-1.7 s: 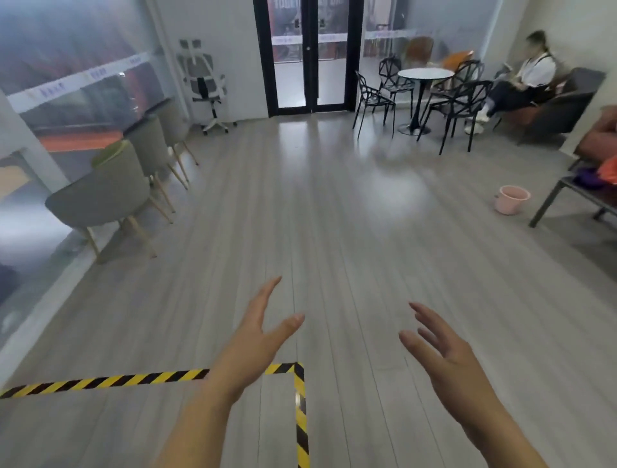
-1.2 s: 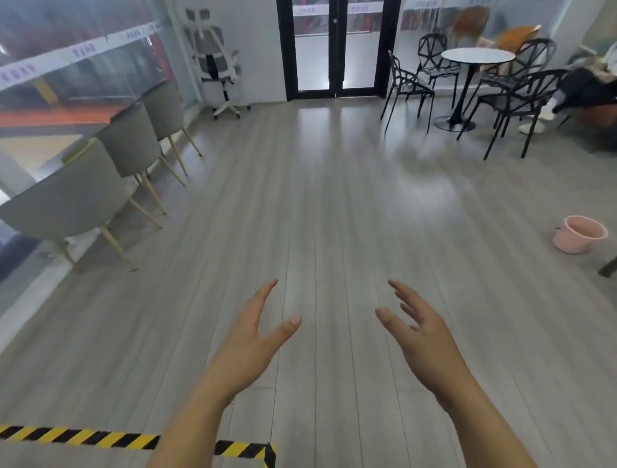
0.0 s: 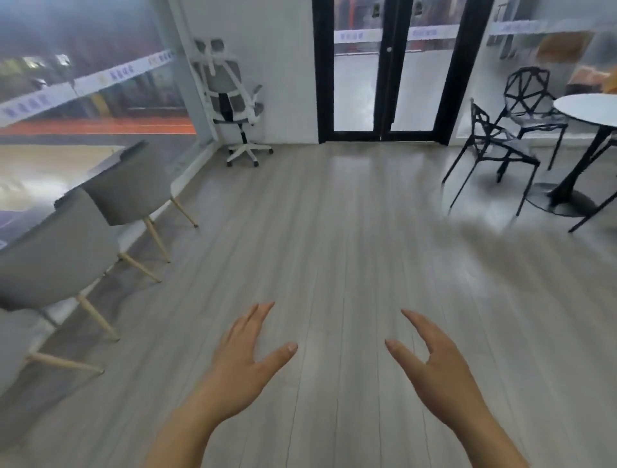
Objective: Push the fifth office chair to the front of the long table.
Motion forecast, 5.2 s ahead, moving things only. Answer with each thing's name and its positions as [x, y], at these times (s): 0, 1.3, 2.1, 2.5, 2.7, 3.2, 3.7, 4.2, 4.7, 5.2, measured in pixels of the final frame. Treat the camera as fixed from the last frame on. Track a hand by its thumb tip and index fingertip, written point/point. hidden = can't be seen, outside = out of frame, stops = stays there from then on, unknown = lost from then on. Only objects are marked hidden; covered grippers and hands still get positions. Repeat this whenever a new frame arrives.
white mesh office chair with headrest: [231, 100] [231, 100] [231, 100] [231, 100] [231, 100] [232, 101] [231, 103] [232, 102] [240, 99] [246, 97]
left hand: [291, 340]/[269, 295] [249, 83]/[238, 81] [218, 50]/[210, 47] [210, 48]/[203, 43] [206, 51]/[200, 49] [200, 58]/[195, 58] [206, 61]/[199, 60] [219, 60]/[211, 61] [238, 55]/[230, 59] [253, 55]/[247, 58]
right hand: [388, 338]/[402, 304] [278, 80]/[282, 76] [245, 53]/[246, 50] [230, 49]/[230, 45] [221, 48]/[220, 45] [215, 55]/[216, 55] [222, 55]/[221, 55] [239, 50]/[237, 53] [251, 45]/[247, 42] [249, 39]/[244, 32]

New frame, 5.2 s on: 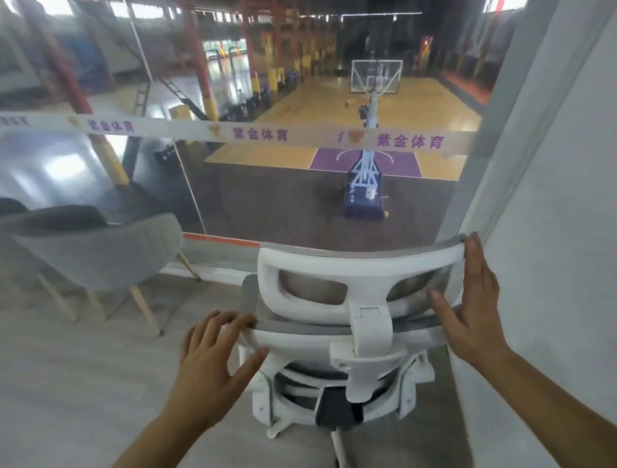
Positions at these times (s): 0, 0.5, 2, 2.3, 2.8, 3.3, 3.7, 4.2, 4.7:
white mesh office chair with headrest: [347, 352] [348, 369] outside outside outside outside outside outside outside
left hand: [262, 351]/[254, 323] [336, 421]/[303, 411] outside outside outside outside outside outside outside
right hand: [436, 281]/[467, 235] [411, 262]/[419, 214] outside outside outside outside outside outside outside

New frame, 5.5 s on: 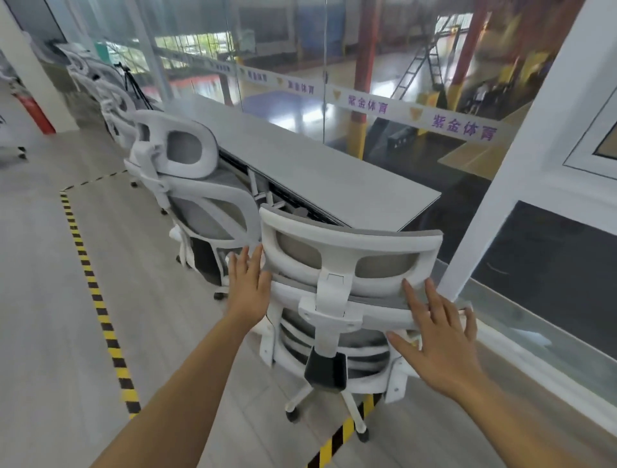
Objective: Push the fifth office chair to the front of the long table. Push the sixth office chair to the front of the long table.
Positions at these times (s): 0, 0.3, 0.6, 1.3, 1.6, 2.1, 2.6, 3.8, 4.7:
white mesh office chair with headrest: [339, 318] [303, 281] [267, 254] [68, 221] hidden hidden hidden hidden hidden
left hand: [265, 265]/[257, 246] [237, 238]/[240, 222] [217, 229]/[219, 215] outside outside outside outside [101, 88]/[111, 86] [78, 84]/[87, 85]
right hand: [392, 326]/[411, 280] [331, 307]/[343, 267] [248, 261]/[241, 242] [24, 224]/[38, 202] [14, 200]/[29, 184] [3, 147]/[14, 137] [29, 103]/[38, 94] [100, 91]/[114, 90] [85, 89]/[98, 92]

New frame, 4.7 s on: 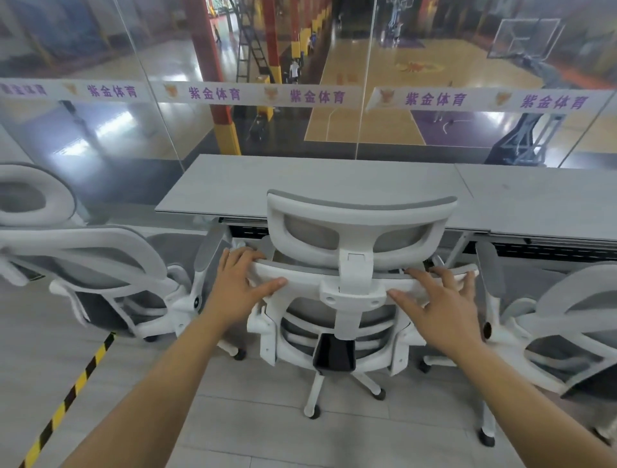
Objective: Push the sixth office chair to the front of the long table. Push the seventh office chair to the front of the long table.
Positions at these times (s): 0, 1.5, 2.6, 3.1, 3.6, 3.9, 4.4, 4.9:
white mesh office chair with headrest: [347, 299] [293, 289] stops
white mesh office chair with headrest: [96, 275] [96, 275] [53, 272] [13, 271] outside outside outside hidden
left hand: [282, 279]/[266, 260] [3, 328]/outside outside outside outside [7, 283]/[4, 243] [345, 430]/[364, 381] [614, 315]/[603, 268]
right hand: [394, 287]/[407, 269] [104, 307]/[106, 279] [23, 249]/[53, 235] [14, 254]/[44, 240] [1, 276]/[42, 247] [72, 323]/[107, 290] [425, 467]/[460, 437] outside

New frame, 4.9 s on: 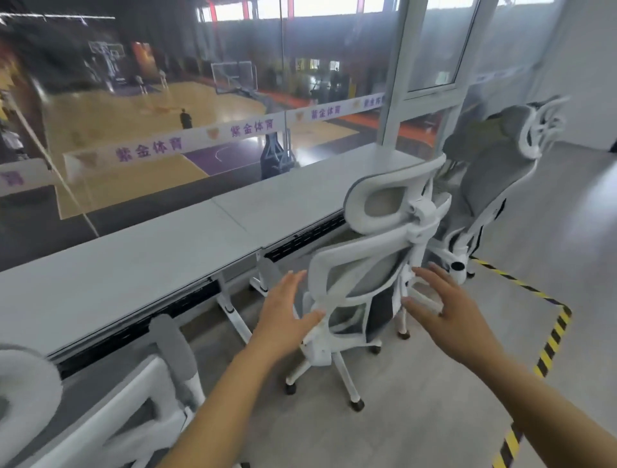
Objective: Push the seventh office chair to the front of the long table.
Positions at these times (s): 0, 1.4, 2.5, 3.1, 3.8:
white mesh office chair with headrest: [371, 270] [379, 277] [328, 286] [321, 288] [290, 311]
left hand: [324, 307]/[304, 269] [383, 277]/[355, 276] [304, 287]/[292, 279] [309, 283]/[295, 274] [518, 218]/[490, 196]
right hand: [403, 298]/[412, 267] [438, 250]/[420, 237] [387, 245]/[369, 228] [384, 249]/[370, 228] [526, 226]/[503, 210]

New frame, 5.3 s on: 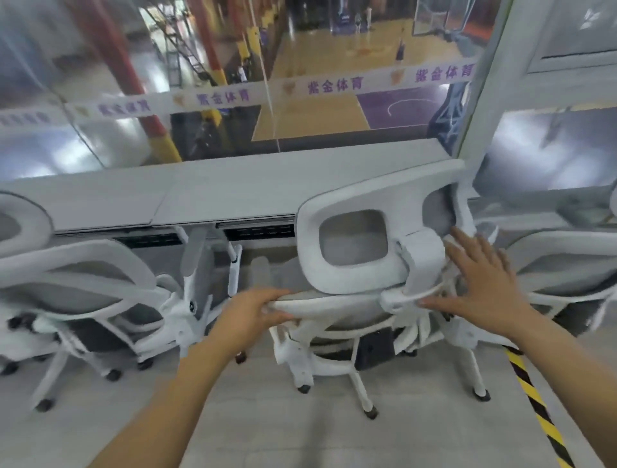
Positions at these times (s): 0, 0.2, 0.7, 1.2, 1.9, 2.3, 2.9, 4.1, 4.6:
white mesh office chair with headrest: [371, 304] [367, 303] [334, 313] [315, 298] [304, 283] [302, 283] [315, 279] stops
left hand: [293, 314]/[297, 294] [274, 316]/[268, 294] [238, 318]/[219, 290] [200, 295]/[184, 267] [187, 277]/[172, 254] [182, 277]/[174, 254] outside outside outside
right hand: [419, 301]/[432, 236] [412, 306]/[418, 249] [337, 327]/[360, 277] [284, 305]/[315, 258] [262, 285]/[293, 239] [259, 287]/[292, 239] [91, 366]/[113, 316] outside/[11, 261] outside/[2, 262]

